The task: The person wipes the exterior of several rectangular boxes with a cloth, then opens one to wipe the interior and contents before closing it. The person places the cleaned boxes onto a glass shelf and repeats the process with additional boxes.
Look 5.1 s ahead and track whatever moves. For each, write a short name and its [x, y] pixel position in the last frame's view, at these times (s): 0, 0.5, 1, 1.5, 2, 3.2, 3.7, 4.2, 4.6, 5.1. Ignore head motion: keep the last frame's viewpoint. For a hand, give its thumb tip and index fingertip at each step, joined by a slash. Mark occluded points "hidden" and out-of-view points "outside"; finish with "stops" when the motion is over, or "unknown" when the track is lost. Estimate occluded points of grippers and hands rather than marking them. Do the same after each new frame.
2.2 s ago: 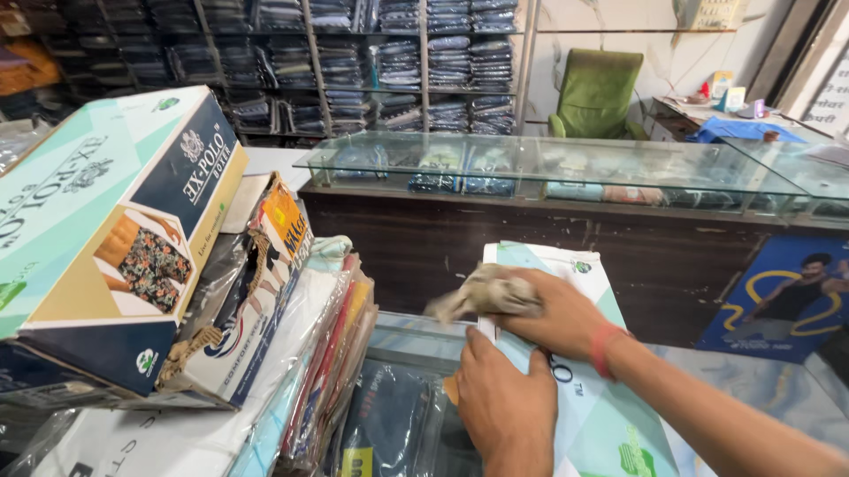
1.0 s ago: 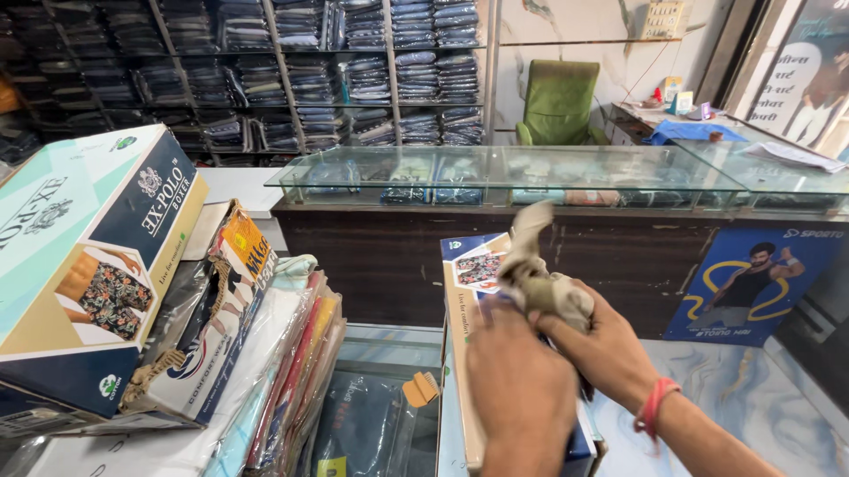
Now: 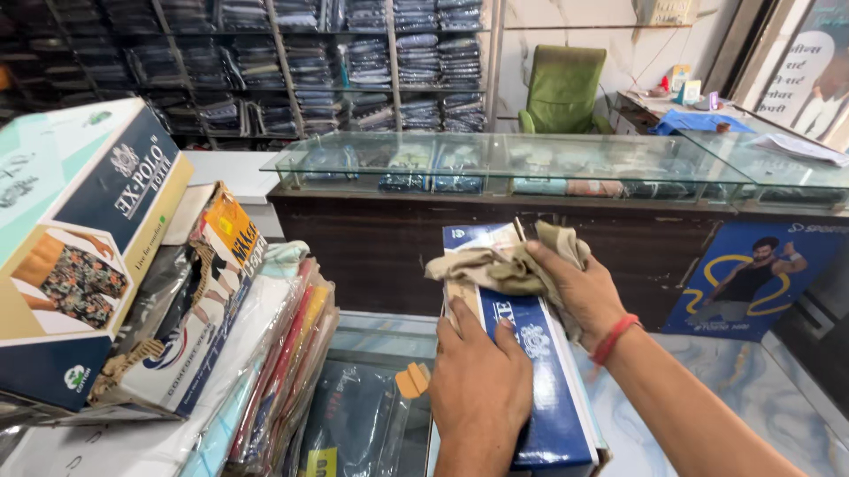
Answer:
mint and navy EX-POLO boxer box: [517, 347] [521, 339] [517, 335] [519, 330] [516, 328] [512, 332] [521, 335] [523, 338] [518, 338] [510, 336]
beige and olive cloth rag: [517, 269] [529, 259] [555, 271] [569, 303] [568, 303] [584, 337] [599, 338] [597, 341] [585, 340] [576, 345]
left hand: [504, 322]/[445, 300] [575, 333]/[459, 294] [562, 319]/[461, 283] [550, 274]/[483, 274] [542, 287]/[485, 279] [534, 300]/[467, 264] [557, 306]/[473, 259] [551, 295]/[508, 278] [522, 262]/[508, 283] [509, 254]/[510, 281]
right hand: [538, 245]/[536, 237] [549, 250]/[543, 251] [590, 275]/[610, 258] [549, 263]/[539, 264] [550, 255]/[555, 259] [536, 267]/[531, 278] [549, 265]/[543, 276] [549, 272]/[542, 279] [540, 273]/[539, 271] [527, 273]/[528, 266]

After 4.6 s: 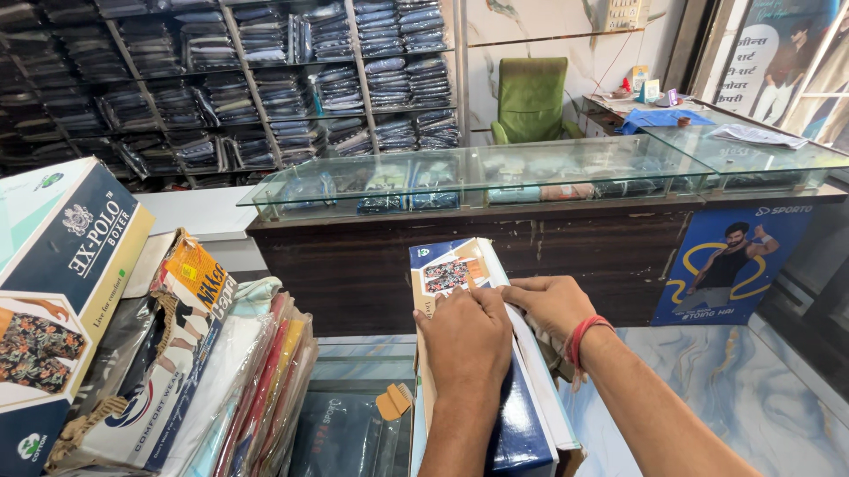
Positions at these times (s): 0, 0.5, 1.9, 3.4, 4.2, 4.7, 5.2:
mint and navy EX-POLO boxer box: [491, 360] [483, 359] [470, 386] [482, 392] [463, 351] [464, 339] [467, 342]
beige and olive cloth rag: [557, 355] [548, 361] [474, 342] [736, 309] [475, 273] [453, 264] [433, 241]
left hand: [485, 286]/[476, 306] [471, 280]/[478, 305] [413, 353]/[433, 344] [519, 394]/[507, 368] [492, 381]/[442, 336] [471, 360]/[423, 321] [459, 357]/[421, 322]
right hand: [507, 293]/[509, 289] [495, 294]/[498, 286] [450, 360]/[455, 344] [592, 307]/[592, 301] [432, 254]/[453, 244] [397, 280]/[402, 259] [406, 267]/[407, 265]

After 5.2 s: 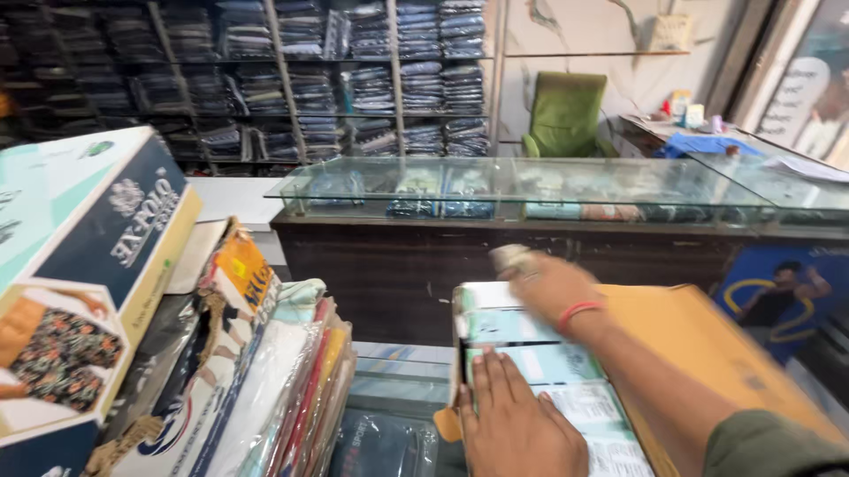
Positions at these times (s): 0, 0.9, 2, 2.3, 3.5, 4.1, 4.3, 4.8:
mint and navy EX-POLO boxer box: [550, 387] [584, 441] [567, 432] [556, 420] [563, 439] [582, 442] [604, 448] [560, 416]
beige and olive cloth rag: [515, 262] [575, 376] [565, 319] [525, 310] [533, 343] [537, 409] [575, 302] [490, 367]
left hand: [541, 404]/[492, 357] outside/[545, 437] outside/[485, 410] outside/[488, 397] outside/[484, 423] [547, 454]/[461, 396] [548, 426]/[456, 383] [526, 421]/[483, 375]
right hand: [481, 292]/[479, 289] [579, 427]/[548, 366] [539, 372]/[541, 347] [513, 337]/[511, 313] [549, 384]/[550, 333] [572, 423]/[545, 372] [579, 342]/[571, 300] [534, 369]/[505, 329]

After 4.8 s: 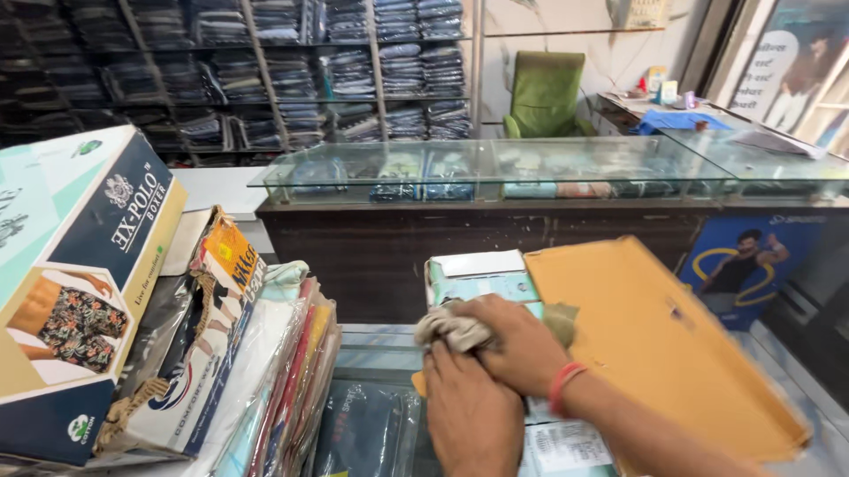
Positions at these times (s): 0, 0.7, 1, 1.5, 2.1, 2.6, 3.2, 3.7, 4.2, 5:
mint and navy EX-POLO boxer box: [515, 364] [512, 368] [525, 374] [524, 369] [527, 372] [524, 370] [520, 376] [528, 371] stops
beige and olive cloth rag: [458, 329] [461, 332] [492, 355] [468, 331] [527, 394] [475, 304] [474, 297] [516, 293] [521, 304] [699, 354]
left hand: [486, 370]/[451, 335] [477, 374]/[452, 353] [481, 383]/[456, 335] [475, 383]/[453, 339] [472, 374]/[456, 341] [475, 369]/[449, 336] [477, 376]/[450, 349] [508, 446]/[481, 370] [531, 453]/[509, 410] [559, 412]/[465, 341]
right hand: [494, 328]/[470, 296] [496, 345]/[467, 311] [521, 382]/[501, 346] [497, 352]/[475, 326] outside/[526, 434] [494, 318]/[484, 292] [476, 309]/[478, 296] [520, 327]/[509, 307] [530, 337]/[518, 312] [673, 309]/[677, 323]

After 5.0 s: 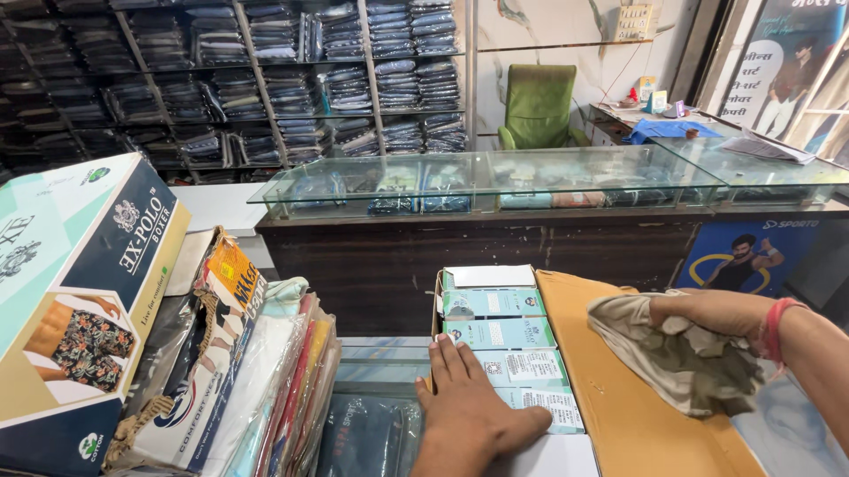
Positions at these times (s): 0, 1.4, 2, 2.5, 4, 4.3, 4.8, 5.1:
mint and navy EX-POLO boxer box: [511, 374] [507, 367] [509, 380] [501, 382] [505, 383] [503, 377] [492, 349] [496, 339]
beige and olive cloth rag: [677, 355] [510, 347] [427, 358] [384, 447] stops
left hand: [539, 415]/[450, 346] [455, 352]/[436, 332] [406, 334]/[424, 342] [419, 364]/[410, 335] [421, 365]/[424, 360] [430, 355]/[419, 349] [427, 337]/[428, 317] [438, 325]/[436, 308]
right hand: [652, 312]/[657, 325] [526, 286]/[518, 302] [425, 278]/[403, 310] [420, 364]/[462, 297] [441, 351]/[443, 290] [436, 346]/[446, 289] [431, 304]/[442, 254] [429, 277]/[435, 265]

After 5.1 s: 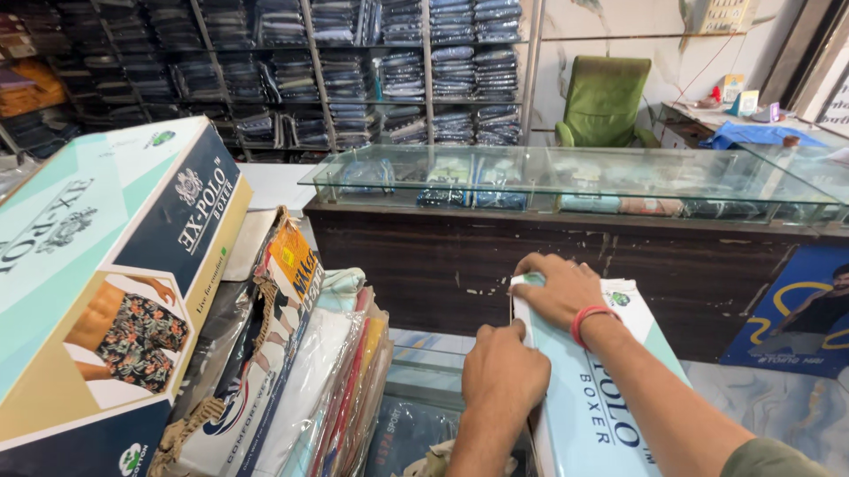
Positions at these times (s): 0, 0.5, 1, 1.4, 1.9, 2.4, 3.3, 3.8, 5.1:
left hand: [528, 355]/[521, 332] [541, 359]/[507, 312] [545, 355]/[511, 314] [548, 358]/[513, 330] [528, 350]/[520, 351] [549, 343]/[524, 353] [544, 316]/[520, 302] [546, 351]/[516, 314] [528, 367]/[511, 349]
right hand: [510, 292]/[515, 278] [508, 284]/[516, 283] [509, 286]/[521, 286] [504, 288]/[519, 288] [496, 286]/[513, 286] [507, 293]/[513, 287] [511, 299]/[512, 297] [514, 291]/[519, 284] [510, 286]/[513, 280]

